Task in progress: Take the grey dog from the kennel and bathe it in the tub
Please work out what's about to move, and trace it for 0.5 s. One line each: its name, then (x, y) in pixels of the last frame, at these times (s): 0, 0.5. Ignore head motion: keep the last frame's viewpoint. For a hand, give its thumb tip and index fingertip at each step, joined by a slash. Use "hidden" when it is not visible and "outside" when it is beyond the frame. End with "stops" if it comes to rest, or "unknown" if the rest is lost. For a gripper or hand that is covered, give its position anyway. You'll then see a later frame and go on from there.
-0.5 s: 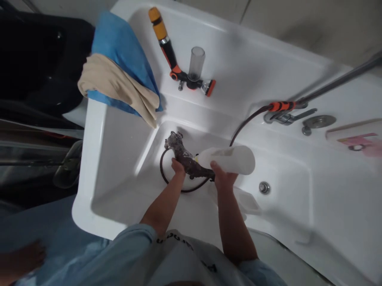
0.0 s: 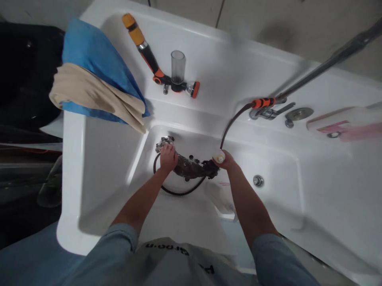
left hand: (179, 159)/(180, 154) (188, 170)/(190, 167)

